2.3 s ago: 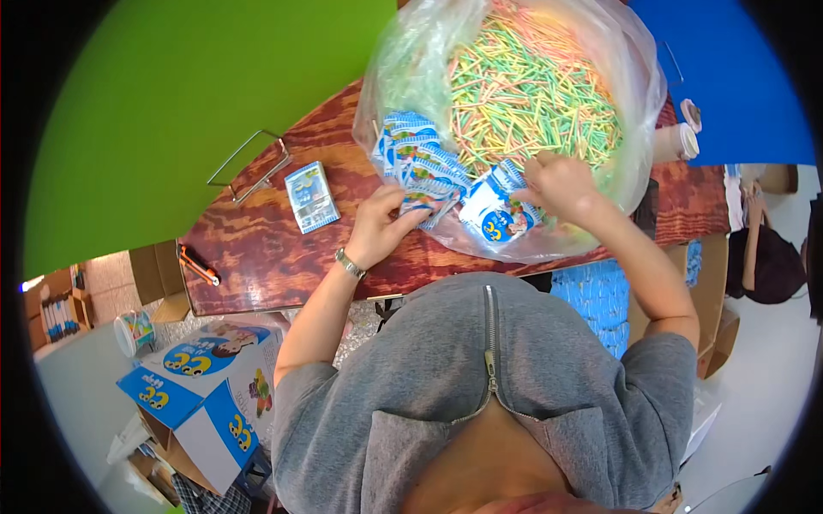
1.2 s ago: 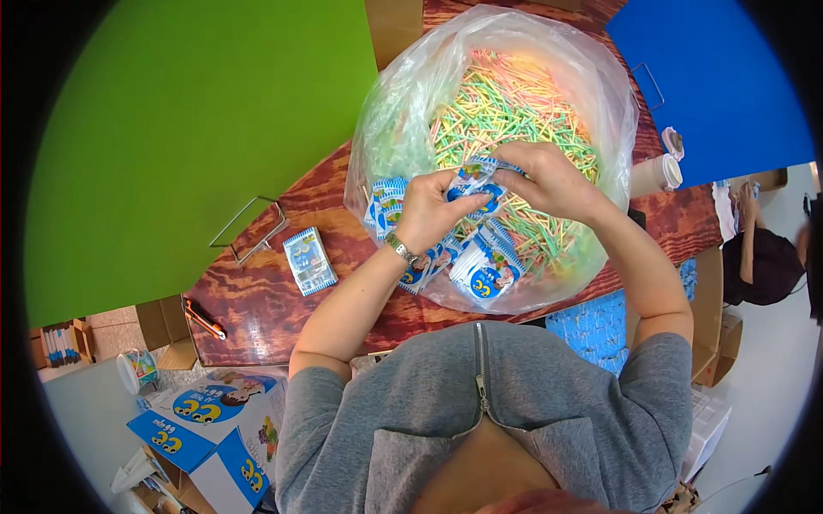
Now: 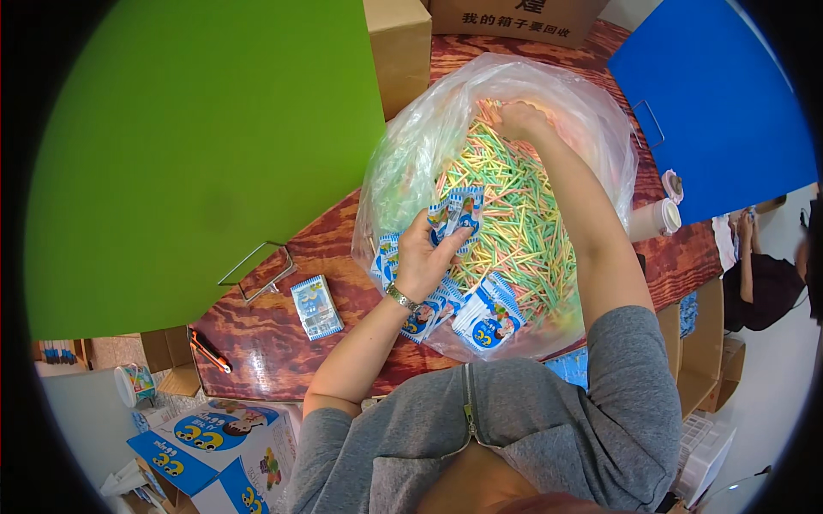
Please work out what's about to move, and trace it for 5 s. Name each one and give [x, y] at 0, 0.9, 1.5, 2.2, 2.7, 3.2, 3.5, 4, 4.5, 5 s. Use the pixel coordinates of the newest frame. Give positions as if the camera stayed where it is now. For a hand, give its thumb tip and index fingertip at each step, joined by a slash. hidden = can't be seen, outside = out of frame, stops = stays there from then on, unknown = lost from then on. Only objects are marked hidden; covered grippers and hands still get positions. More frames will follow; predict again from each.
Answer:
blue and white candy packet: [457, 216] [460, 208] [451, 212] [456, 221] [449, 222] [447, 226] [457, 238] [432, 265] [405, 259] hidden
bunch of pastel candy sticks: [494, 118] [528, 150] [505, 204] [498, 219] [492, 214] [481, 224] [484, 238] hidden hidden hidden
left hand: [467, 230]/[458, 216] [464, 223]/[438, 225] [459, 230]/[436, 222] [462, 240]/[445, 232] [456, 240]/[434, 232] [452, 239]/[439, 228] [456, 246]/[442, 233] [402, 260]/[405, 258] [374, 266]/[376, 266] [456, 276]/[446, 279]
right hand: [502, 128]/[506, 121] [527, 161]/[523, 172] [515, 229]/[520, 222] [510, 228]/[480, 183] [510, 225]/[478, 174] [500, 234]/[449, 177] [495, 246]/[448, 183] [478, 272]/[453, 239] [443, 279]/[438, 259] [470, 259]/[471, 247]

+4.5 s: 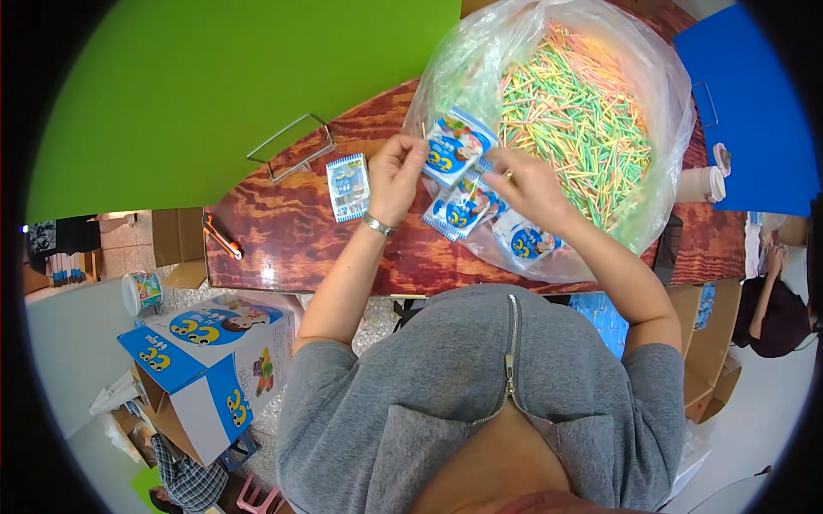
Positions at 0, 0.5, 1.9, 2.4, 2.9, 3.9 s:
blue and white candy packet: hidden [521, 159] [549, 91] [534, 94] [529, 104] [530, 113]
bunch of pastel candy sticks: hidden hidden [603, 82] [598, 94] [580, 91] [573, 100]
left hand: [423, 146]/[424, 148] [506, 173]/[495, 175] [551, 105]/[548, 102] [535, 109]/[531, 110] [520, 117]/[504, 113] [515, 127]/[513, 116]
right hand: [494, 172]/[491, 152] [530, 147]/[533, 136] [597, 80]/[591, 89] [592, 107]/[579, 110] [590, 108]/[562, 67] [585, 113]/[555, 77]

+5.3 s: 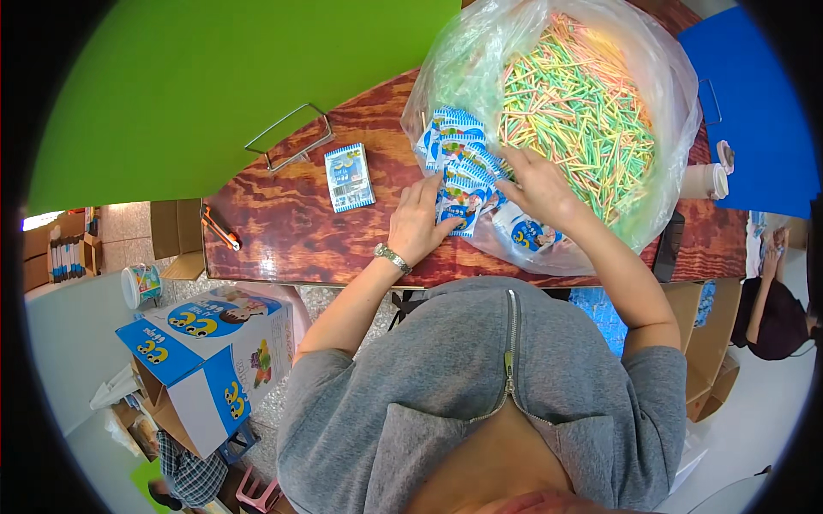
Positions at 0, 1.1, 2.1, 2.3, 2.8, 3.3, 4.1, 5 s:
stack of blue candy packets: [460, 167] [456, 161] [454, 179] [445, 201] [449, 193] [431, 200] [428, 205] [423, 207]
left hand: [456, 221]/[439, 173] [453, 204]/[429, 164] [457, 206]/[419, 155] [457, 217]/[425, 156] [464, 219]/[428, 162] [456, 227]/[406, 166] [444, 231]/[401, 177] [442, 243]/[396, 186]
right hand: [502, 182]/[501, 149] [464, 122]/[471, 110] [471, 144]/[460, 136] [450, 188]/[437, 181] [478, 160]/[446, 149] [438, 172]/[425, 157] [431, 185]/[424, 171] [431, 187]/[422, 171]

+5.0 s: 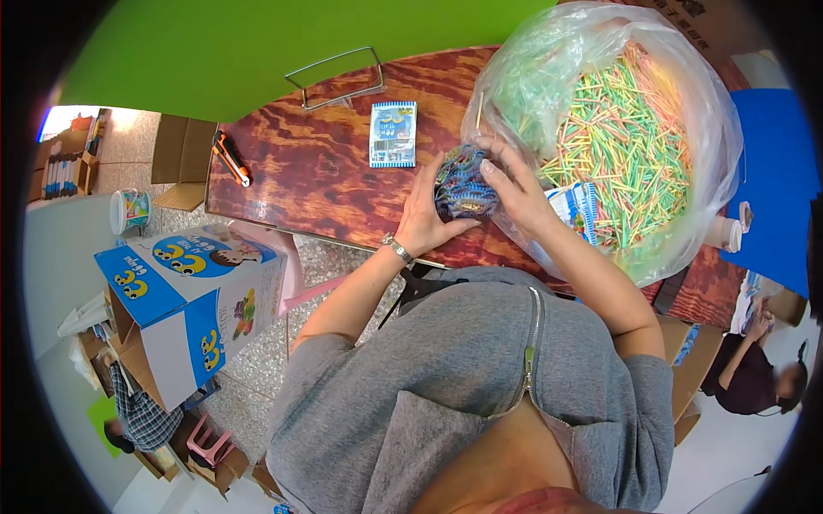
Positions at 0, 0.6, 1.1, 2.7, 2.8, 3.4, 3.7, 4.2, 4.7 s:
stack of blue candy packets: [465, 184] [472, 191] [473, 189] [606, 376] [600, 380] [542, 410] [515, 399] [501, 384] [511, 388]
left hand: [473, 224]/[441, 155] [470, 221]/[457, 164] [473, 223]/[460, 164] [596, 364]/[639, 352] [598, 364]/[640, 353] [598, 340]/[617, 334] [588, 349]/[607, 342] stops
right hand: [483, 166]/[475, 147] [481, 183]/[474, 141] [479, 177]/[470, 142] [598, 378]/[618, 372] [593, 382]/[610, 381] [539, 409]/[551, 414] [516, 397]/[524, 399] [495, 380]/[512, 393] [506, 380]/[521, 393]

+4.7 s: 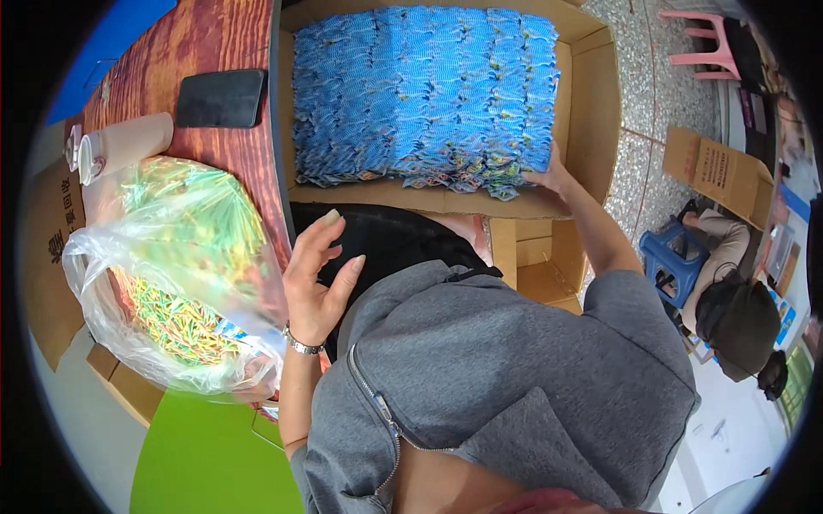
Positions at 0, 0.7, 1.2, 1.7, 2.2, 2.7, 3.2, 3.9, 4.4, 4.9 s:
blue and white candy packet: hidden [241, 377] [254, 335] [242, 338] [200, 368] [191, 381] [191, 369] [189, 372] [161, 389] [185, 383]
bunch of pastel candy sticks: hidden hidden hidden hidden hidden hidden hidden [116, 276] [165, 339] [154, 387]
left hand: [360, 265]/[341, 226] [287, 371]/[280, 366] [275, 339]/[263, 336] [257, 342]/[245, 341] [215, 352]/[208, 349] [206, 354]/[213, 353] [205, 359]/[209, 359] [199, 361]/[200, 357] [167, 376]/[156, 365] [197, 370]/[199, 373]
right hand: [522, 171]/[545, 135] [229, 346]/[218, 336] [236, 307]/[228, 299] [228, 300]/[223, 304] [199, 359]/[192, 353] [188, 377]/[182, 379] [130, 270]/[121, 260] [115, 269]/[114, 271] [161, 346]/[171, 339] [160, 398]/[162, 377]

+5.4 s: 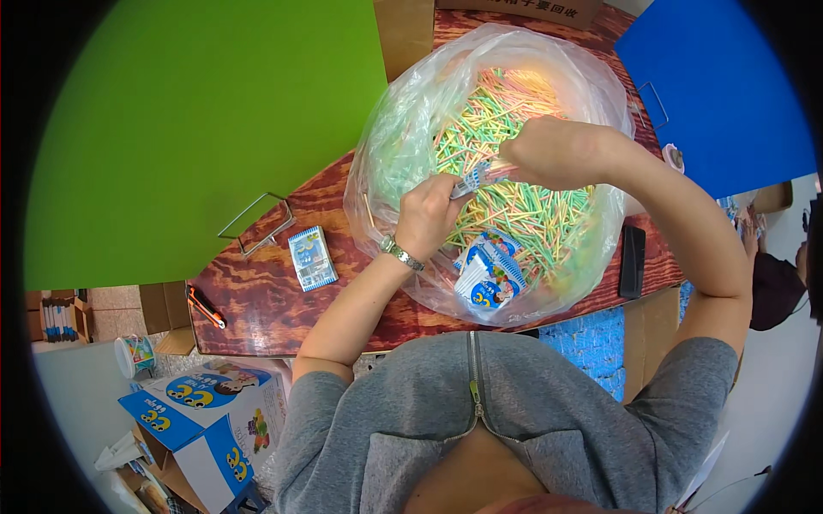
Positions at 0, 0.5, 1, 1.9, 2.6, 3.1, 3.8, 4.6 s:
blue and white candy packet: [469, 181] [459, 187] [460, 183] [413, 212] stops
blue and white candy packet: hidden hidden hidden [489, 271] [494, 220] [502, 191] [484, 169] [489, 178]
bunch of pastel candy sticks: [498, 171] [477, 174] hidden hidden hidden hidden hidden hidden
left hand: [467, 196]/[455, 181] [469, 198]/[458, 183] [467, 201]/[460, 184] [410, 217]/[394, 206] [489, 219]/[483, 210] [493, 196]/[490, 196] [484, 184]/[470, 188] [485, 193]/[466, 199]
right hand: [511, 180]/[522, 162] [499, 175]/[511, 156] [480, 162]/[456, 139] [501, 260]/[517, 244] [518, 206]/[515, 201] [509, 179]/[514, 172] [513, 87]/[511, 85] [554, 79]/[550, 76]

